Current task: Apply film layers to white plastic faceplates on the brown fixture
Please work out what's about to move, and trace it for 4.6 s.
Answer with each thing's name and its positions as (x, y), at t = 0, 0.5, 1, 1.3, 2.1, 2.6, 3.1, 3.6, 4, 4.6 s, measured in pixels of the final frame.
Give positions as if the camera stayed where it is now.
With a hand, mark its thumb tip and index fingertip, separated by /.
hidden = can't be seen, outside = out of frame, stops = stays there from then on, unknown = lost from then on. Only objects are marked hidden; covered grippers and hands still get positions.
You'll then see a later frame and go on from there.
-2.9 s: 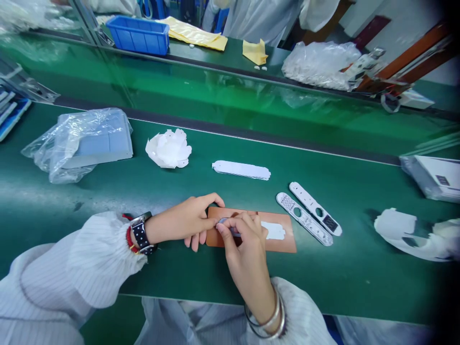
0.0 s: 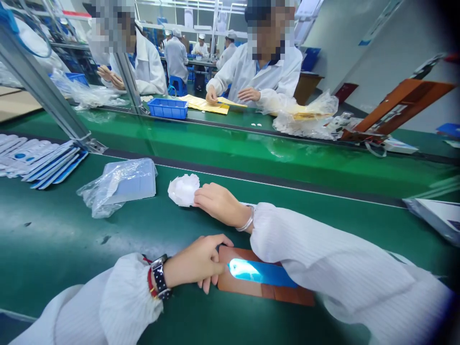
white plastic faceplate with grid holes: (317, 261) (317, 261) (317, 261) (317, 261) (328, 273) (286, 338) (276, 307) (271, 276) (269, 274) (266, 272)
left hand: (229, 269)/(234, 251) (229, 268)/(233, 250) (235, 264)/(231, 250) (235, 264)/(230, 250) (235, 252)/(230, 237) (248, 328)/(249, 331) (249, 300)/(250, 315) (227, 283)/(233, 261) (236, 276)/(236, 264) (239, 275)/(236, 263)
right hand: (194, 202)/(198, 206) (224, 219)/(221, 210) (306, 293)/(299, 269) (301, 287)/(293, 270) (336, 281)/(337, 277) outside/(296, 327) (317, 330)/(309, 301) (305, 293)/(298, 269) (301, 291)/(294, 267) (298, 289)/(290, 267)

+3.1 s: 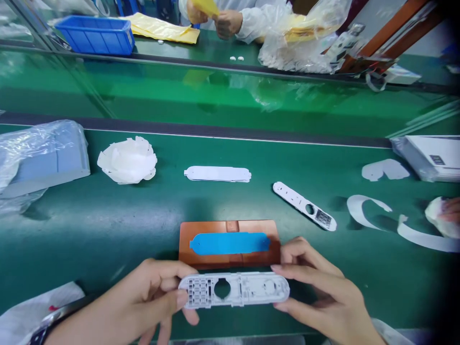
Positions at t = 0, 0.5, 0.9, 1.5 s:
white plastic faceplate with grid holes: (234, 289) (233, 249) (231, 246) (230, 244)
left hand: (202, 288)/(209, 294) (185, 263)/(198, 234) (197, 253)/(202, 237) (200, 252)/(202, 235)
right hand: (280, 295)/(274, 273) (273, 255)/(267, 234) (269, 252)/(264, 232) (267, 251)/(260, 231)

